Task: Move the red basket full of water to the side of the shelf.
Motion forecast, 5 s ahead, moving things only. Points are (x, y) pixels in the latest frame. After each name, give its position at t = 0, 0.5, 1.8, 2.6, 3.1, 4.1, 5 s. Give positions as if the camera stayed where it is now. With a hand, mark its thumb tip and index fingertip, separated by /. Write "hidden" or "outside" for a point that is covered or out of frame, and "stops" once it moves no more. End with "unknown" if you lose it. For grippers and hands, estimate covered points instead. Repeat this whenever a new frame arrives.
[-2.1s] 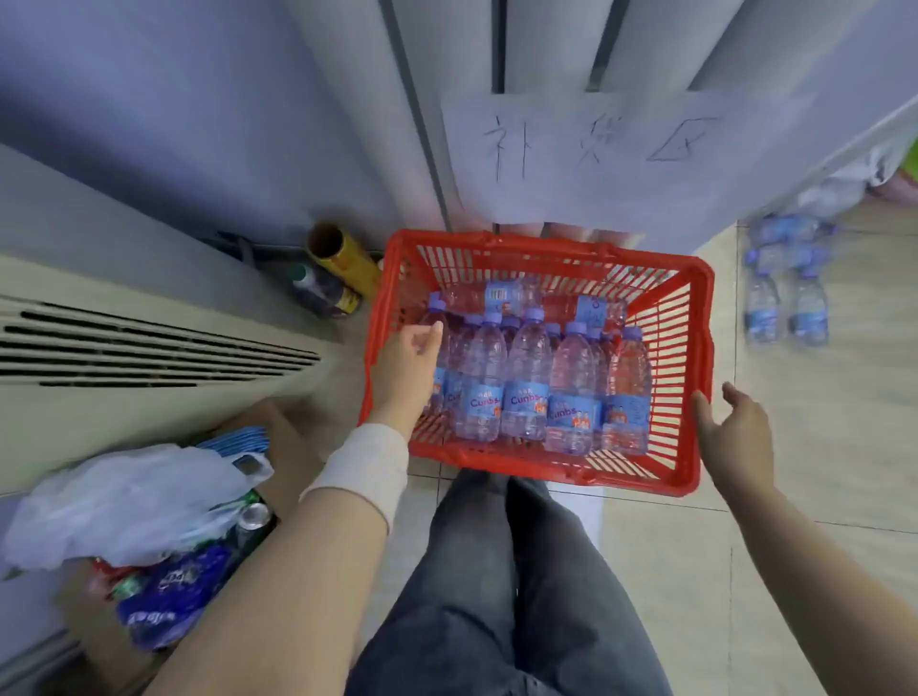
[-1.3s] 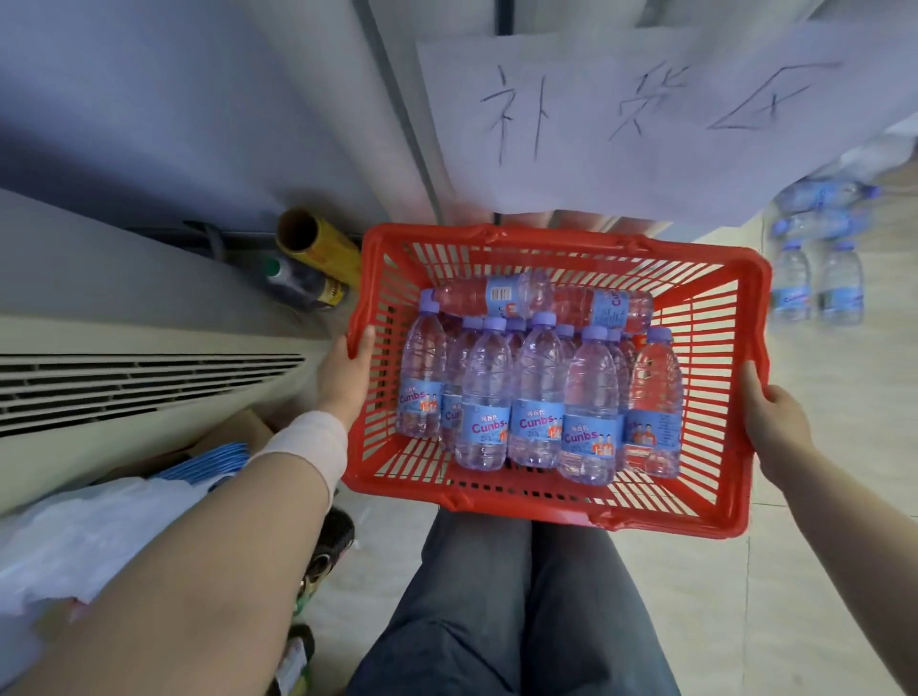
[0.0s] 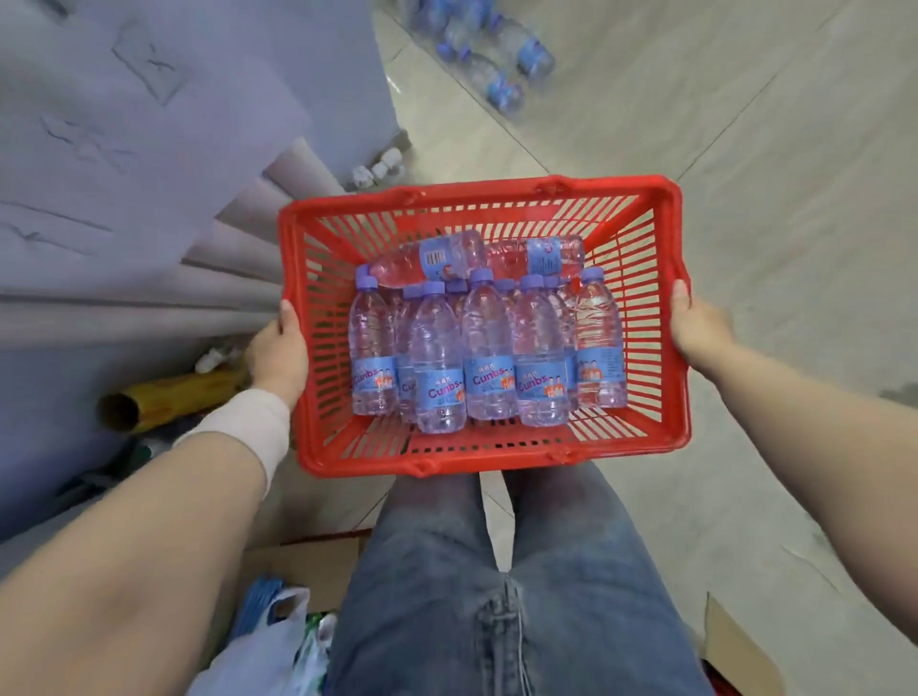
red plastic basket: (485, 327) (624, 299) outside outside outside outside outside
left hand: (282, 300)/(295, 327) (461, 201)/(449, 246) outside outside outside outside outside
right hand: (680, 279)/(670, 303) (825, 295)/(794, 334) outside outside outside outside outside

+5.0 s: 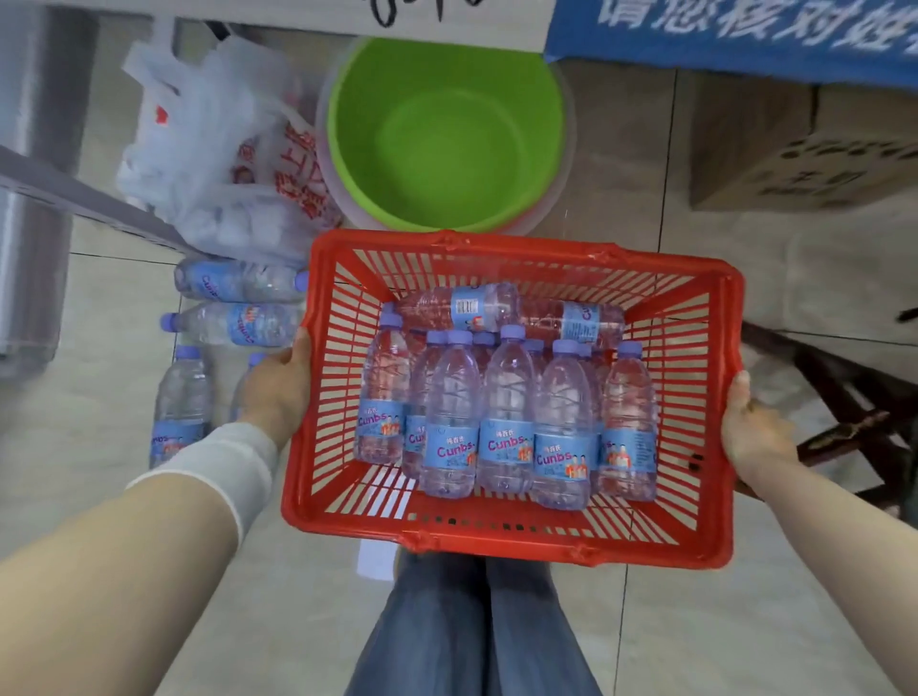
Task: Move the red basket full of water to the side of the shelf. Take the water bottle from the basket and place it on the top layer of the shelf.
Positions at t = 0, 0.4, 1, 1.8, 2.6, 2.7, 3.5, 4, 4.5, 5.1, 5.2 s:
water bottle with blue label: (452, 416) (452, 416) (452, 416) (444, 414) (366, 448) (232, 533) hidden hidden hidden hidden hidden
water bottle with blue label: (508, 410) (508, 410) (508, 410) (499, 412) (591, 380) (788, 421) hidden hidden hidden hidden hidden
left hand: (302, 317)/(316, 354) (296, 333)/(311, 359) (440, 446)/(415, 429) (461, 455)/(432, 420) (410, 548)/(361, 461) outside/(269, 531) unknown
right hand: (740, 369)/(731, 410) (739, 367)/(723, 407) (570, 420)/(607, 412) (475, 387)/(532, 355) (541, 356)/(590, 310) (651, 356)/(711, 253) unknown

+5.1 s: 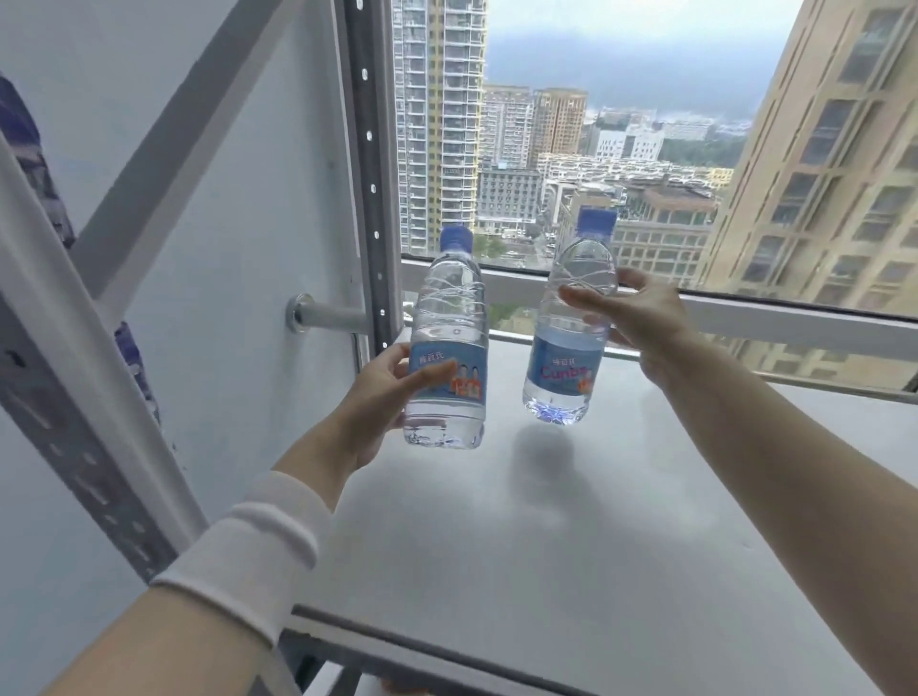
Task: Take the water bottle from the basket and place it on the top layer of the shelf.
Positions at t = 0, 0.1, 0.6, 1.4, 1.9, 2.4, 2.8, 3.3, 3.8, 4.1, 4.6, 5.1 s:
water bottle with blue label: (448, 340) (446, 330) (440, 291) (452, 293) (455, 292) (461, 290) (461, 290) stops
water bottle with blue label: (572, 319) (562, 307) (531, 295) (521, 298) stops
left hand: (457, 371)/(448, 350) (465, 362)/(445, 341) (452, 335)/(428, 302) (466, 352)/(438, 303) (459, 354)/(441, 308) (465, 352)/(447, 306) (463, 353)/(447, 307) (465, 373)/(428, 333) outside/(561, 593) outside outside outside
right hand: (558, 289)/(593, 270) (548, 280)/(585, 260) (519, 278)/(557, 257) (503, 294)/(540, 261) (512, 352)/(537, 319) (511, 350)/(537, 317) (511, 349)/(536, 317) (544, 389)/(583, 349) outside/(829, 654) outside outside outside

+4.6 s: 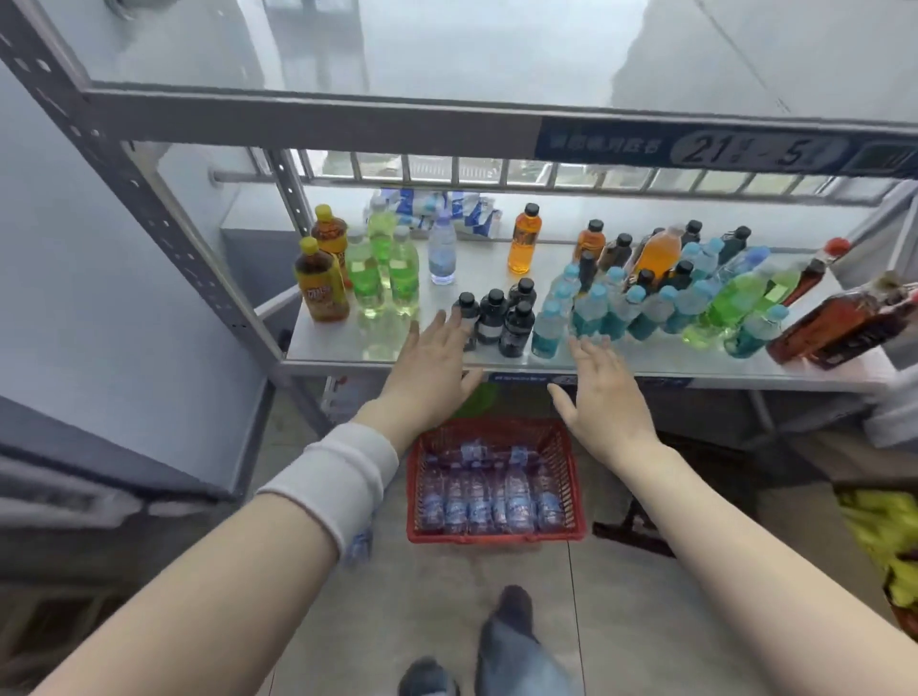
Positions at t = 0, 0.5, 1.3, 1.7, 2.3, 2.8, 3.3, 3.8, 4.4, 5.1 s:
water bottle with blue label: (519, 498) (519, 498) (518, 497) (519, 495) (520, 491) (530, 455) (560, 404) (550, 330) (556, 144) outside
water bottle with blue label: (478, 499) (478, 499) (478, 499) (480, 498) (484, 494) (486, 472) (502, 439) (438, 422) (402, 351) (443, 15)
left hand: (483, 361)/(469, 311) (510, 486)/(492, 464) (482, 498)/(467, 485) (484, 476)/(468, 467) (494, 484)/(480, 468) (494, 472)/(484, 449) (510, 428)/(501, 397) (458, 391)/(437, 315) (430, 279)/(396, 186) outside
right hand: (547, 380)/(574, 331) (561, 487)/(578, 461) (506, 493)/(525, 492) (508, 491)/(521, 490) (511, 490)/(527, 483) (521, 457)/(536, 450) (552, 409)/(566, 393) (536, 339)/(558, 305) (539, 157)/(565, 124) outside

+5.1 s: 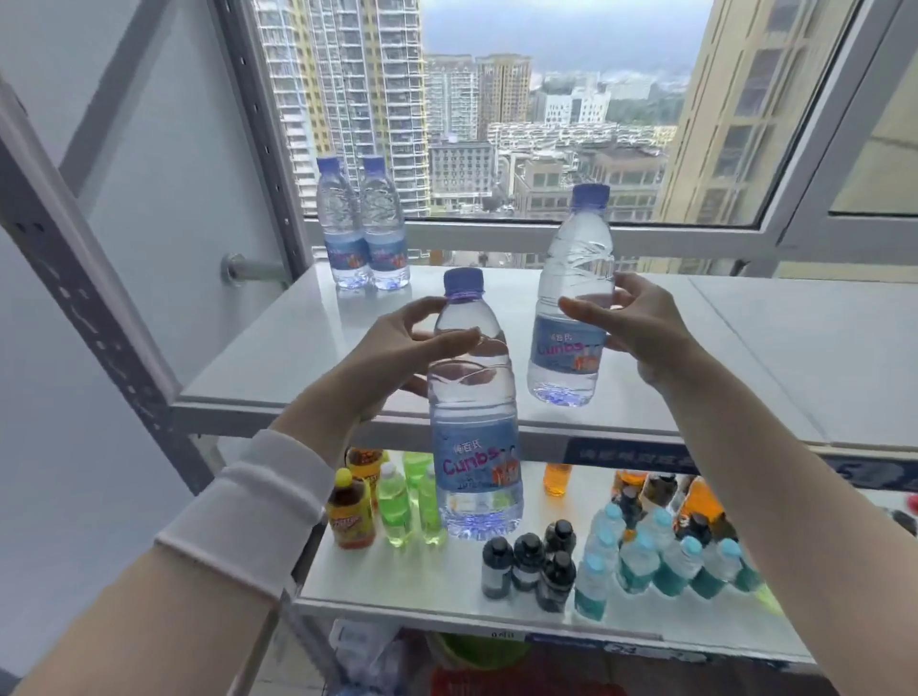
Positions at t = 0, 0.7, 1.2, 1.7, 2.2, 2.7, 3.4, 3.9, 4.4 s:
water bottle with blue label: (574, 299) (530, 238) (525, 233) (509, 228) (507, 227) (499, 224) (473, 219) stops
water bottle with blue label: (473, 408) (427, 288) (441, 238) (443, 229) (444, 228) (437, 224) (426, 219) stops
left hand: (474, 340)/(457, 293) (432, 239)/(419, 220) (450, 213)/(438, 185) (455, 213)/(445, 186) (453, 189)/(447, 159) (441, 182)/(442, 160) (428, 178)/(428, 157) stops
right hand: (560, 298)/(584, 277) (523, 240)/(549, 230) (515, 239)/(544, 226) (500, 248)/(526, 220) (500, 250)/(530, 209) (495, 248)/(515, 219) (470, 241)/(490, 214) (463, 240)/(482, 213) (459, 240)/(482, 211)

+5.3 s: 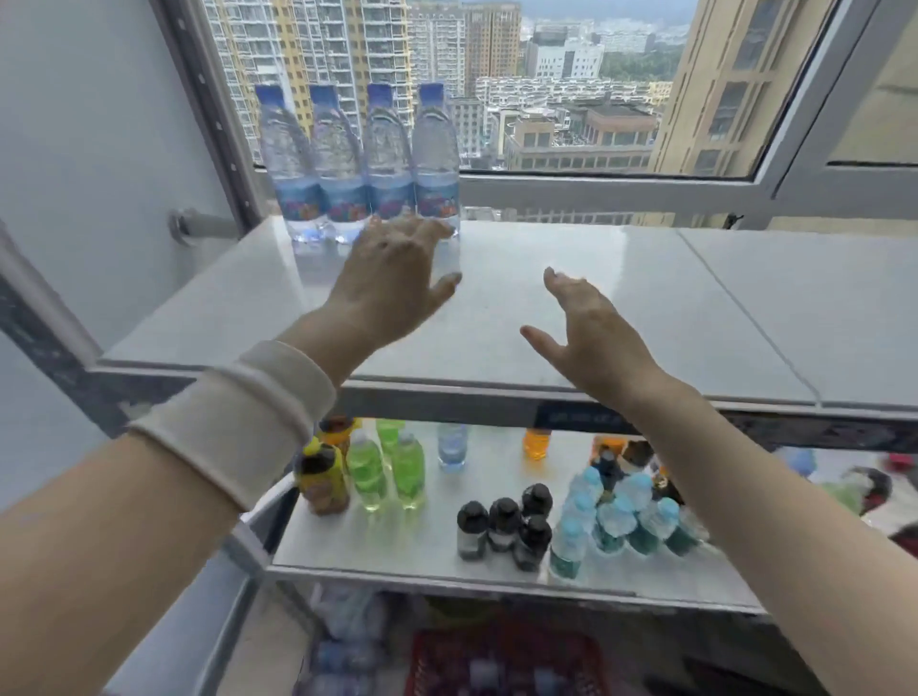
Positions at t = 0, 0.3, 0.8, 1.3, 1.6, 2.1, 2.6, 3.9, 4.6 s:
left hand: (456, 269)/(447, 220) (483, 416)/(471, 358) outside outside outside outside outside outside outside/(197, 674)
right hand: (522, 325)/(547, 262) (568, 458)/(589, 380) outside outside outside outside outside outside outside/(408, 694)

